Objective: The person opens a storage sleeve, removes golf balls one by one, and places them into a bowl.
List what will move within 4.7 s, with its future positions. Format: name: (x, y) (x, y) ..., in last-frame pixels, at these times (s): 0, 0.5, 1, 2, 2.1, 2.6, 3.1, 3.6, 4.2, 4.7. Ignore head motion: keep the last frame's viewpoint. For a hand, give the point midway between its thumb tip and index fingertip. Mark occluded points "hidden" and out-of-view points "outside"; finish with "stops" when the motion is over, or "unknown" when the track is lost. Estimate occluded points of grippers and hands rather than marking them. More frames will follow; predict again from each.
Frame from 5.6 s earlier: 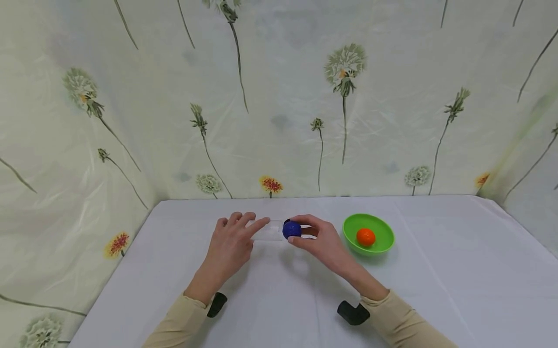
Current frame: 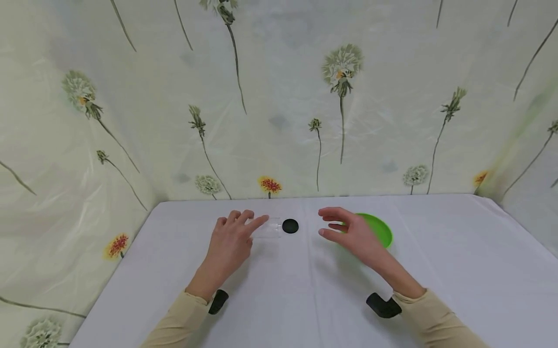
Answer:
orange golf ball: hidden hidden hidden hidden hidden (268, 232) (287, 235) (293, 233) (308, 226) (326, 220)
right hand: (328, 220) (314, 222) (303, 225) (292, 228) (292, 229) (292, 230) (294, 231) (300, 229) (315, 221) (332, 217)

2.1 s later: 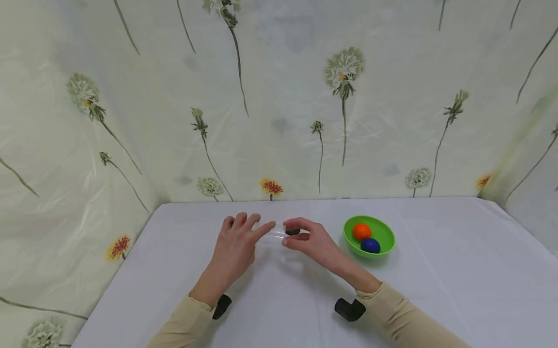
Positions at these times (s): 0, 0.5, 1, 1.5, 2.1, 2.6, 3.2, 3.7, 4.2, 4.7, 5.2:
orange golf ball: hidden (270, 234) (289, 237) (295, 235) (310, 228) (328, 222) (356, 217) (377, 223) (381, 230) (381, 232) (377, 238)
right hand: (293, 231) (294, 232) (295, 233) (302, 231) (317, 223) (334, 219) (361, 214) (380, 219) (386, 226) stops

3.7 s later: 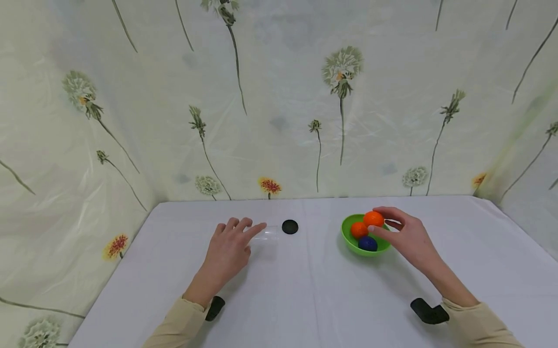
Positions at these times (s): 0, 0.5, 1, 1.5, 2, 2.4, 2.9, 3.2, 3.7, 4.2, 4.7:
orange golf ball: (374, 221) (378, 228) (378, 230) (375, 237) (375, 237) (375, 237) hidden hidden hidden hidden hidden
clear plastic storage sleeve: (255, 235) (254, 234) (255, 235) (256, 234) (254, 233) (250, 226) (246, 219) (245, 216) stops
left hand: (267, 232) (267, 232) (266, 232) (267, 233) (266, 230) (264, 225) (262, 219) (260, 216) (259, 212) stops
right hand: (378, 217) (383, 224) (382, 227) (385, 226) (374, 222) (362, 222) (352, 222) (348, 224) stops

